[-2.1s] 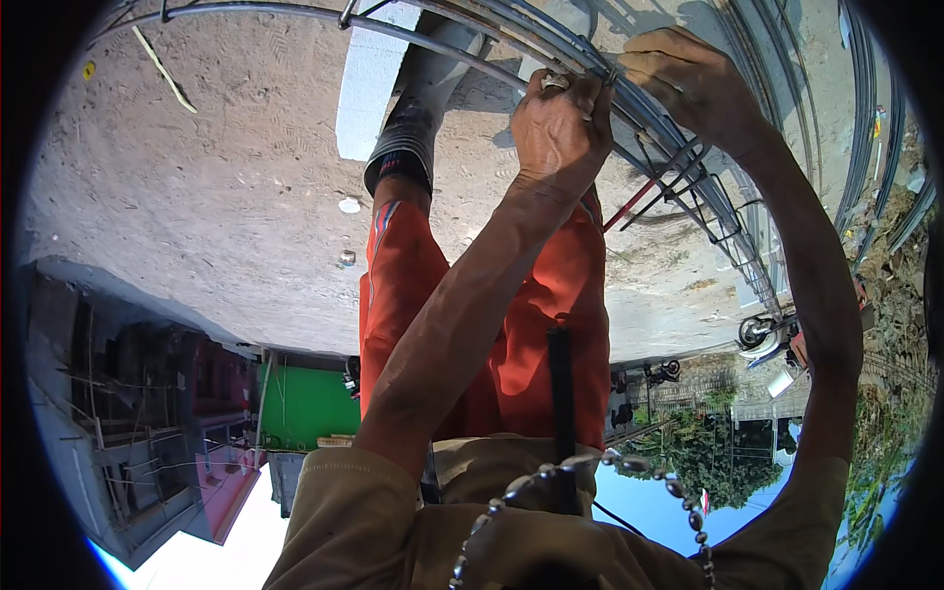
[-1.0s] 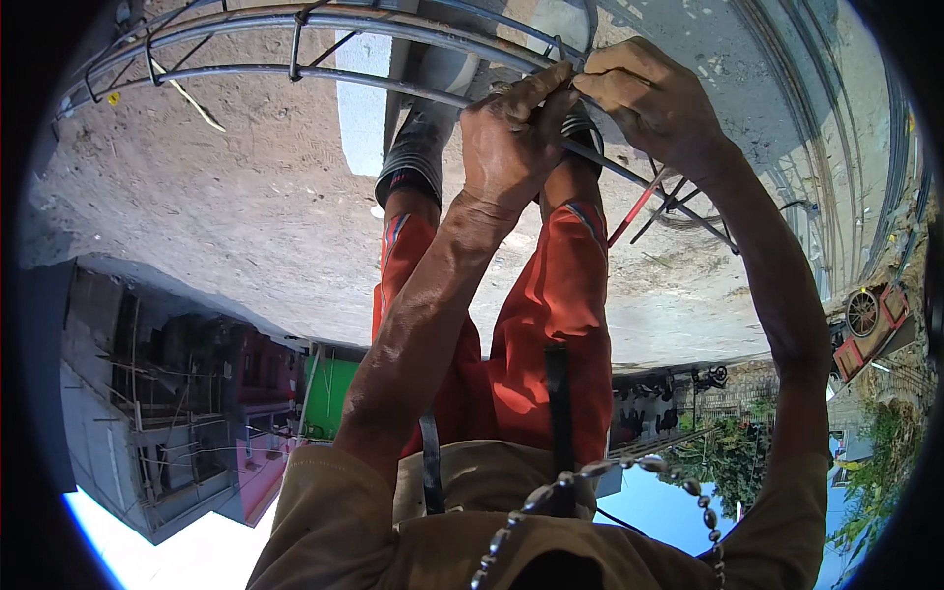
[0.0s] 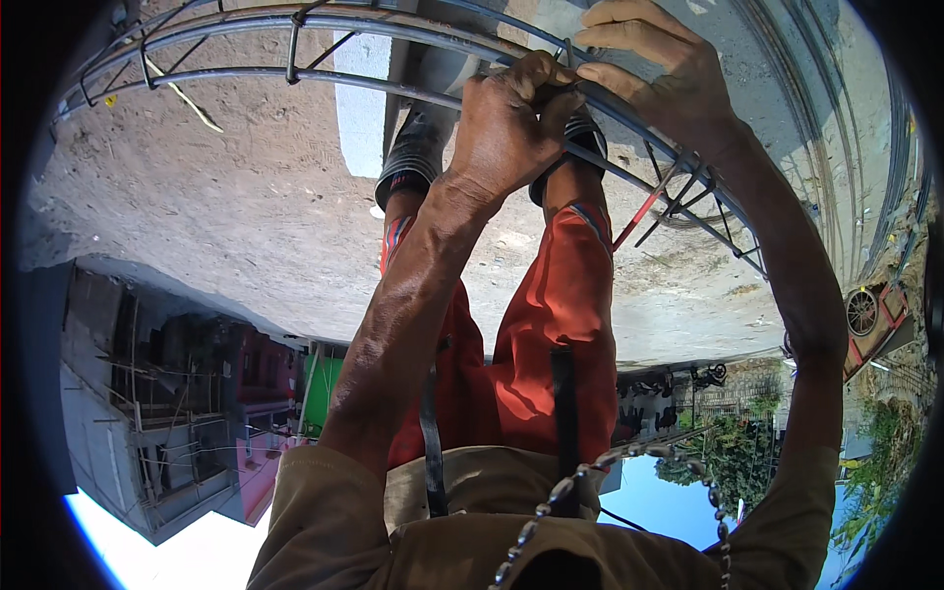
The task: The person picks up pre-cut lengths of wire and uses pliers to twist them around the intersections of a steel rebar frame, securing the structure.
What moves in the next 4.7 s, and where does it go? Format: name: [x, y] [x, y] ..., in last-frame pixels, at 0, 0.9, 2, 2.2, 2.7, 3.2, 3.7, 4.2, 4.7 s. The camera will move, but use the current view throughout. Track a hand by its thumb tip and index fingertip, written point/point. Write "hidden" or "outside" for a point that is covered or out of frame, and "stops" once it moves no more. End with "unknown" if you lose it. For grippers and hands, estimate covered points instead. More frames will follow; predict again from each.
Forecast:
red-handled steel pliers: [664, 192] [664, 192] [707, 192] [687, 204] [705, 169] [676, 97] [653, 77] stops
thin piece of tie wire: [569, 74] [564, 76] [564, 87] [564, 87] [564, 87] [566, 86] [554, 94] [567, 86] [557, 91]
left hand: [573, 96]/[563, 90] [571, 96]/[567, 80] [642, 199]/[613, 160] [727, 193]/[695, 168] [676, 64]/[704, 109] [606, 30]/[686, 75] [561, 30]/[650, 15] [599, 30]/[660, 36] [600, 34]/[658, 46]
right hand: [592, 65]/[585, 40] [610, 99]/[594, 81] [709, 203]/[719, 169] [705, 219]/[690, 157] [749, 128]/[706, 96] [711, 63]/[662, 45] [684, 21]/outside [715, 17]/outside [698, 42]/[663, 20]

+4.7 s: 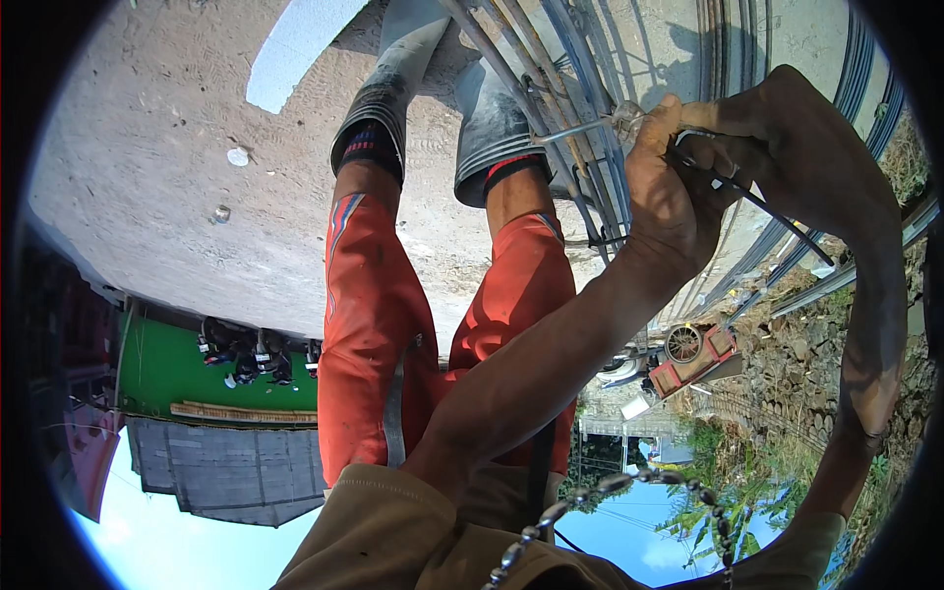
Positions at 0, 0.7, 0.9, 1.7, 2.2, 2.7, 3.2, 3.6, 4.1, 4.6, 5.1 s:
red-handled steel pliers: [693, 150] [697, 137] [698, 148] [699, 158] [722, 195] [713, 176] [716, 159] [707, 166] [703, 148] [697, 186] [698, 190]
left hand: [656, 90]/[700, 131] [672, 95]/[693, 121] [667, 92]/[692, 116] [672, 104]/[710, 132] [669, 94]/[693, 139] [659, 90]/[693, 136] [676, 91]/[698, 131] [686, 110]/[698, 142] [642, 80]/[681, 119] [665, 112]/[690, 143] [673, 120]/[682, 147]
right hand: [726, 144]/[710, 113] [773, 172]/[761, 107] [781, 178]/[757, 117] [741, 205]/[771, 166] [755, 176]/[779, 265] [754, 235]/[777, 209] [767, 201]/[759, 169] [762, 214]/[773, 219] [768, 218]/[789, 148] [744, 196]/[759, 273] [731, 211]/[734, 279]

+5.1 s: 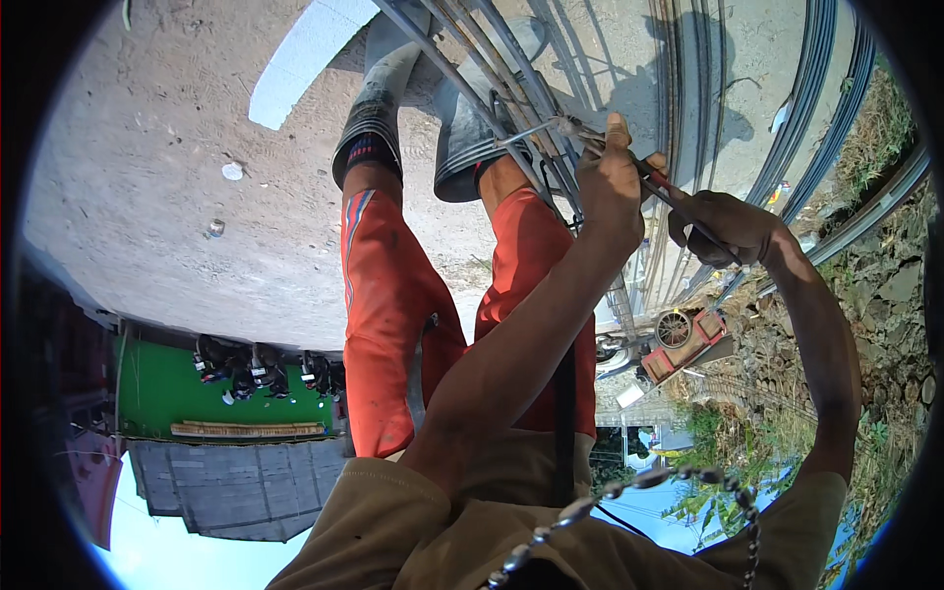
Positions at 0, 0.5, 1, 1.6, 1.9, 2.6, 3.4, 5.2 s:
red-handled steel pliers: [637, 171] [641, 201] [669, 214] [555, 256] [405, 351] [375, 349] [531, 395] hidden
left hand: [610, 116]/[624, 137] [605, 167]/[571, 151] [514, 128]/[486, 135] [560, 288]/[553, 258] [376, 393]/[402, 390] [48, 238]/[57, 226] [122, 351]/[128, 326] unknown
right hand: [672, 187]/[683, 246] [643, 261]/[641, 252] [657, 276]/[630, 255] [502, 329]/[484, 302] [369, 429]/[338, 386] [352, 366]/[349, 346] [484, 398]/[472, 380] [382, 296]/[373, 290]

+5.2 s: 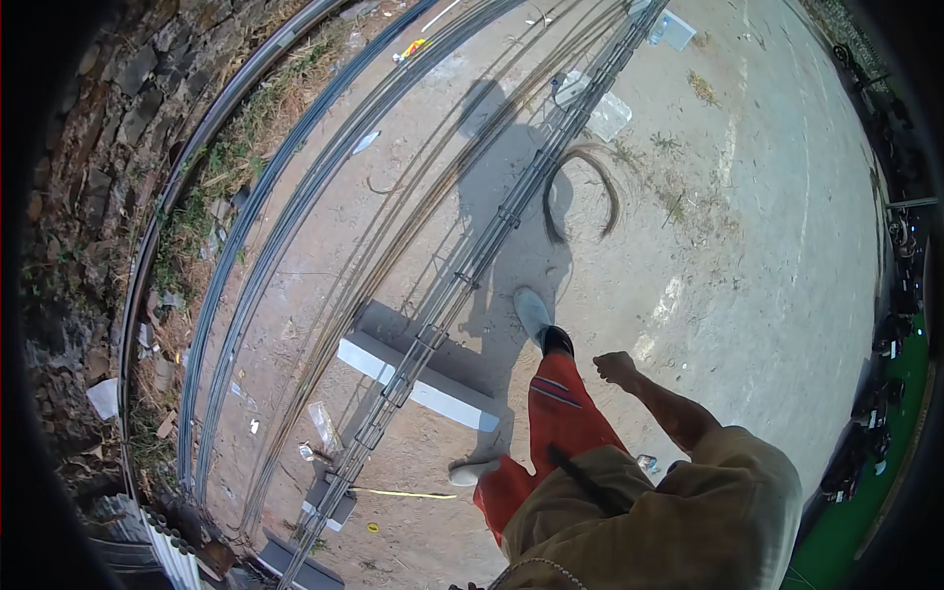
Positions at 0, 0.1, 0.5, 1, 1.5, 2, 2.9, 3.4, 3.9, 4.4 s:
red-handled steel pliers: hidden hidden hidden hidden hidden [571, 585] outside outside outside outside
curved bundle of pre-cut tie wires: [583, 162] [583, 162] [557, 190] [568, 181] [625, 379] [584, 481] outside outside outside outside
left hand: [454, 550]/[465, 559] [481, 534]/[492, 544] [515, 480]/[526, 492] [516, 481]/[526, 491] [596, 554]/[607, 555] [561, 579]/[572, 581] outside outside outside outside
right hand: [599, 357]/[599, 362] [596, 321]/[600, 322] [545, 217]/[555, 204] [586, 242]/[592, 243] [668, 367]/[681, 365] [619, 460]/[637, 460] outside/[419, 589] outside outside outside

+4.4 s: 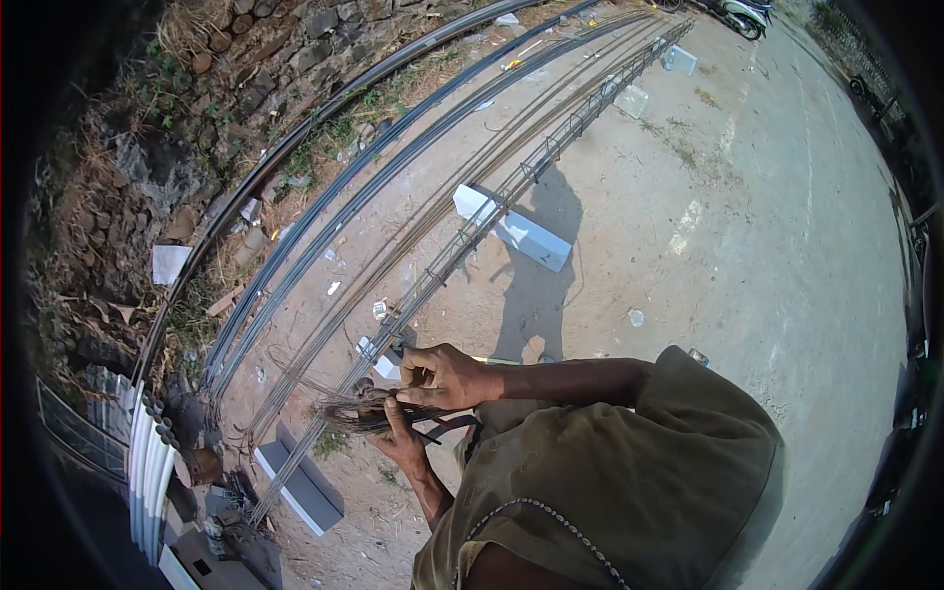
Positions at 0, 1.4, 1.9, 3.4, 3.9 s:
red-handled steel pliers: [386, 404] [409, 430] [409, 403] [447, 248] [447, 248]
curved bundle of pre-cut tie wires: [369, 413] [429, 425] [446, 389] [438, 369] [438, 369]
thin piece of tie wire: hidden [617, 274] [512, 293] [465, 175] [488, 195]
left hand: [390, 398]/[382, 393] [422, 440]/[411, 437] [416, 406]/[412, 407] [347, 258]/[355, 246] [324, 240]/[316, 250]
right hand: [409, 398]/[414, 384] [620, 273]/[623, 279] [528, 291]/[530, 292] [503, 169]/[488, 169] [501, 191]/[492, 205]

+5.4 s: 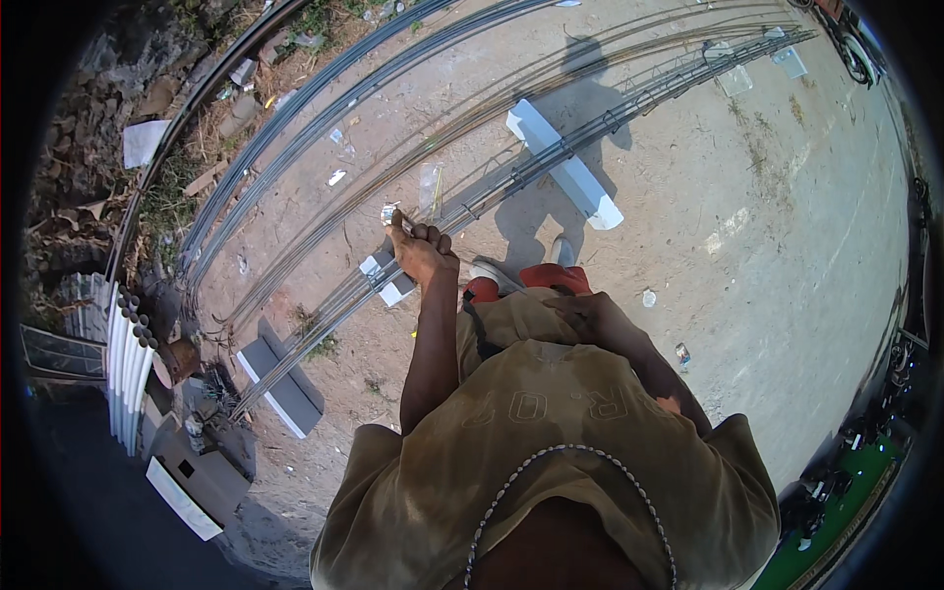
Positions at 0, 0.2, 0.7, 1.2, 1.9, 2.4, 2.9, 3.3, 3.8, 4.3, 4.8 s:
thin piece of tie wire: hidden hidden hidden [538, 274] [533, 290] [545, 271] [577, 236] [590, 222] [598, 226] [569, 208] [535, 172]
left hand: [383, 224]/[397, 213] [341, 237]/[361, 225] [355, 220]/[382, 197] [515, 267]/[527, 276] [528, 313]/[527, 317] [535, 281]/[534, 281] [567, 248]/[561, 245] [570, 215]/[565, 228] [568, 229]/[568, 229] [551, 188]/[529, 166] [528, 182]/[514, 167]
right hand: [556, 313]/[542, 296] [563, 326]/[550, 311] [575, 324]/[559, 309] [567, 281]/[562, 269] [557, 297]/[546, 279] [571, 284]/[555, 270] [611, 250]/[600, 239] [621, 228]/[611, 221] [632, 229]/[626, 228] [582, 212]/[576, 207] [535, 172]/[537, 173]

